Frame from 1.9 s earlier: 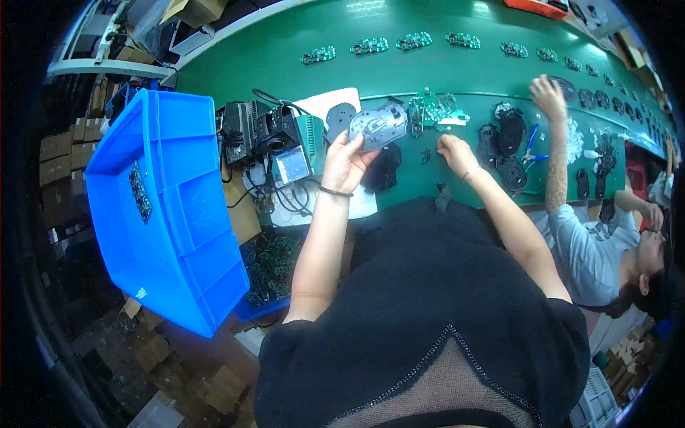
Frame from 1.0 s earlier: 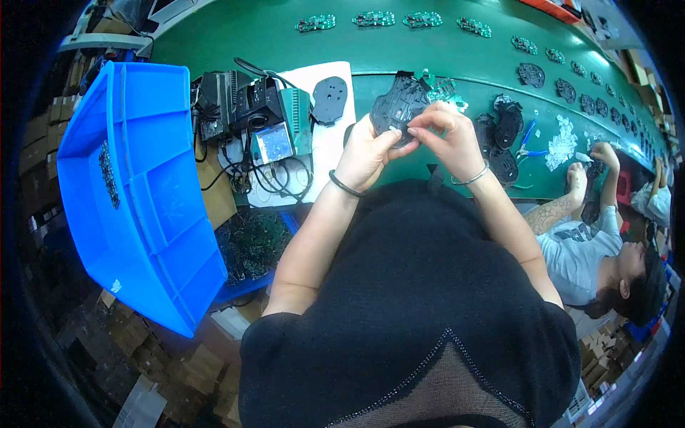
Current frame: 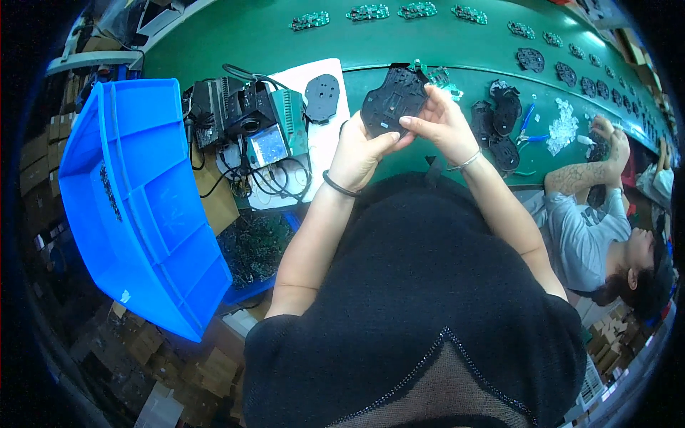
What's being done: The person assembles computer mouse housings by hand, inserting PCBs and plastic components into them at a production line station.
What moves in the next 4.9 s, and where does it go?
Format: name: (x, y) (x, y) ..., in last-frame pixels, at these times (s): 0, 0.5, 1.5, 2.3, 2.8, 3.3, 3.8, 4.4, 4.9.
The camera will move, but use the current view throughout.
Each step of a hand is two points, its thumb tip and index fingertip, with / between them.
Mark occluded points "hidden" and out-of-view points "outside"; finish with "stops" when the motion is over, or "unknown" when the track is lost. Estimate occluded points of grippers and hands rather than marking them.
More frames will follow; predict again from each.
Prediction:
black mouse bottom shell: (393, 101) (401, 100) (508, 113) stops
black mouse bottom shell: hidden hidden (366, 133) (369, 112) (394, 105) (390, 106) (391, 106) (392, 107) (402, 111)
left hand: (398, 137)/(399, 104) (401, 134)/(401, 104) (369, 140)/(347, 113) (360, 113)/(361, 102) (394, 127)/(386, 101) (392, 129)/(385, 100) (396, 132)/(383, 98) (398, 137)/(381, 96) (408, 138)/(396, 110)
right hand: (405, 118)/(411, 92) (406, 118)/(414, 92) (443, 123)/(444, 119) (426, 125)/(425, 121) (417, 126)/(414, 123) (411, 127)/(408, 123) (408, 129)/(409, 123) (403, 121)/(415, 93) (417, 121)/(424, 104)

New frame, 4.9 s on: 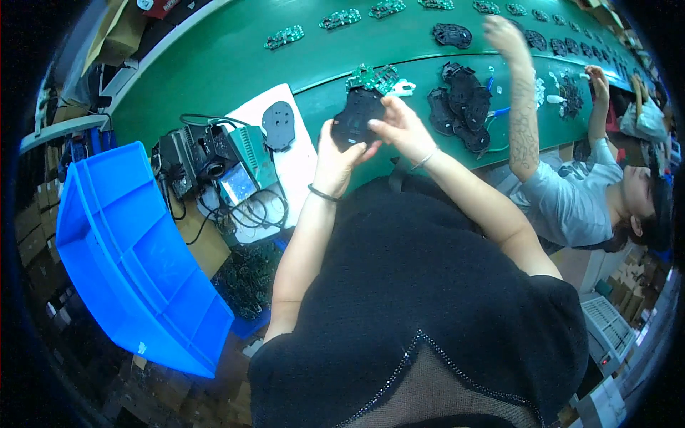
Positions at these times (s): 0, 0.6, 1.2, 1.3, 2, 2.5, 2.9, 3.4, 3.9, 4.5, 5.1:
black mouse bottom shell: hidden (335, 144) (331, 142) (322, 124) (337, 126) (330, 122) (334, 121) (344, 118) (461, 98) stops
black mouse bottom shell: (278, 125) (278, 125) (278, 125) (278, 125) (278, 125) (278, 125) (278, 125) (278, 125) (282, 116) (329, 147) (297, 128)
left hand: (367, 144)/(351, 119) (335, 140)/(325, 120) (312, 141)/(305, 138) (311, 140)/(305, 130) (353, 149)/(341, 118) (354, 144)/(339, 121) (355, 147)/(339, 119) (360, 145)/(344, 118) (310, 116)/(287, 95) (327, 108)/(335, 120) (311, 140)/(318, 133)
right hand: (373, 125)/(378, 106) (411, 117)/(410, 112) (389, 133)/(390, 131) (391, 120)/(391, 117) (369, 139)/(364, 134) (366, 136)/(373, 115) (358, 136)/(362, 105) (361, 128)/(364, 109) (468, 102)/(476, 88) (348, 142)/(333, 121) (383, 141)/(379, 135)

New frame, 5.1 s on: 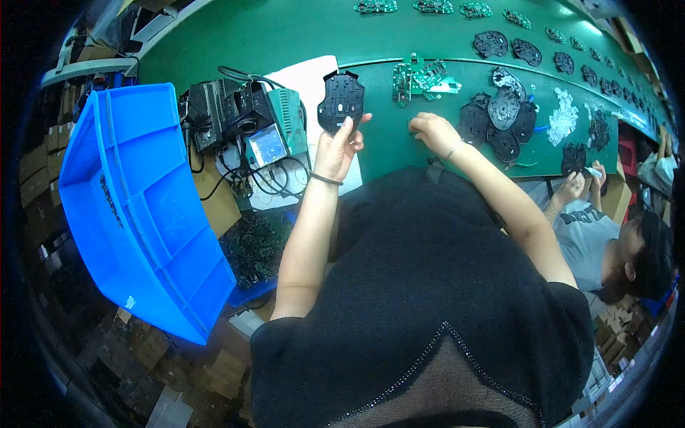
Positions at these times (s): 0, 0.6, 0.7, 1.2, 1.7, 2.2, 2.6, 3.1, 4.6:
black mouse bottom shell: (341, 103) (351, 104) (357, 102) (367, 101) (372, 103) (373, 100) (374, 100) (386, 99) (475, 129)
left hand: (350, 119)/(357, 113) (362, 127)/(360, 106) (370, 127)/(365, 104) (381, 128)/(375, 110) (387, 128)/(381, 114) (388, 129)/(382, 115) (387, 133)/(383, 118) (396, 129)/(389, 113) (407, 174)/(408, 174)
right hand: (416, 134)/(413, 127) (414, 113)/(414, 111) (406, 114)/(406, 113) (394, 119)/(395, 117) (387, 118)/(397, 100) (391, 114)/(404, 111) (389, 118)/(403, 113) (397, 118)/(408, 113) (427, 269)/(426, 270)

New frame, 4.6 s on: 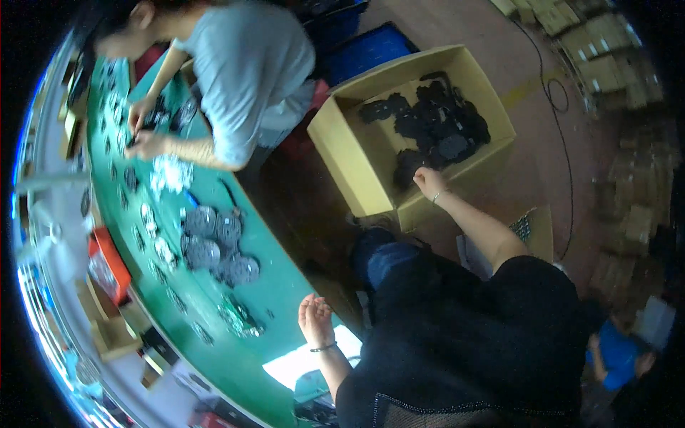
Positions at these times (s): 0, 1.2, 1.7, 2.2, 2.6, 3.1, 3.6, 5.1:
bunch of black mouse shells: (471, 123) (471, 123) (469, 117) (455, 123) (457, 119) (338, 242) (291, 346) (297, 363)
left hand: (309, 302)/(311, 296) (371, 257)/(370, 254) (382, 272)/(378, 269) (384, 273)/(380, 270) (383, 245)/(381, 240) (390, 270)/(323, 259) (322, 340)/(305, 345) (286, 371)/(278, 367)
right hand: (416, 174)/(419, 174) (460, 123)/(459, 103) (459, 114)/(465, 101) (453, 118)/(451, 112) (458, 121)/(456, 116) (351, 225)/(333, 213) (293, 344)/(297, 335) (245, 306)/(245, 305)

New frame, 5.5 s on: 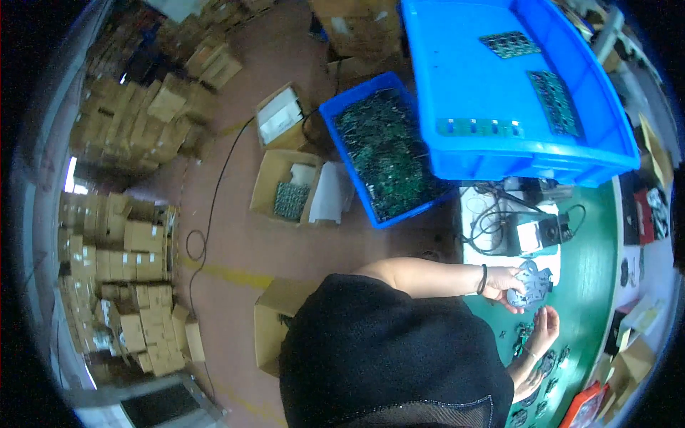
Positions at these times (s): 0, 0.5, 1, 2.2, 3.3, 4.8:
black mouse bottom shell: (529, 286) (539, 318) (530, 356) (538, 348) (536, 334) (529, 288)
left hand: (524, 295)/(534, 287) (534, 322)/(538, 322) (527, 358)/(527, 359) (522, 354)/(536, 352) (522, 339)/(533, 336) (530, 293)/(532, 288)
right hand: (544, 311)/(545, 308) (528, 349)/(528, 348) (512, 381)/(511, 381) (521, 358)/(525, 361) (524, 341)/(532, 344) (560, 348)/(561, 357)

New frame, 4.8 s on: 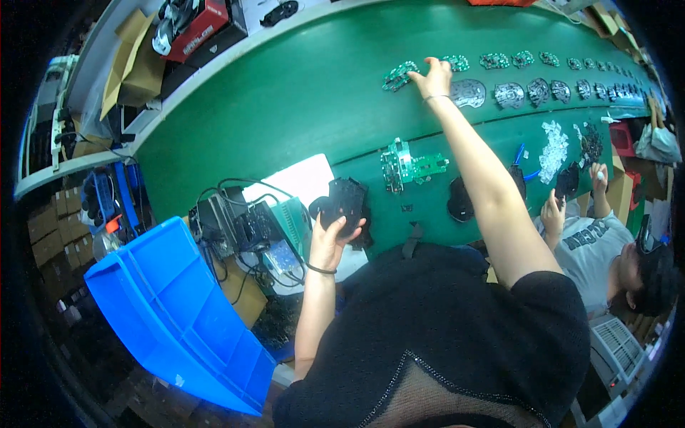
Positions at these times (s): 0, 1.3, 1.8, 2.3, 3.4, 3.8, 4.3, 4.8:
black mouse bottom shell: (342, 207) (323, 189) (363, 155) (496, 167) stops
green mouse circuit board: (401, 76) (408, 77) (421, 70) stops
green mouse circuit board: (402, 159) (402, 159) (402, 159) (402, 159) (363, 98) (366, 84) stops
green mouse circuit board: (430, 165) (430, 165) (430, 165) (430, 165) (304, 117) (290, 104) (298, 107) (298, 107)
green mouse circuit board: hidden (411, 167) (411, 167) (411, 167) (411, 167) (411, 167) (405, 143) (249, 127)
left hand: (345, 218)/(340, 206) (324, 202)/(325, 192) (353, 169)/(356, 160) (374, 128)/(365, 119) (297, 113)/(288, 112) (294, 104)/(275, 103) (395, 148)/(393, 135) (251, 124)/(245, 129)
right hand: (412, 74)/(425, 64) (411, 90)/(398, 69) (378, 146)/(378, 128) (504, 158)/(500, 142) (371, 111)/(361, 87) (425, 147)/(430, 133) (415, 146)/(421, 130) (388, 179)/(395, 158)

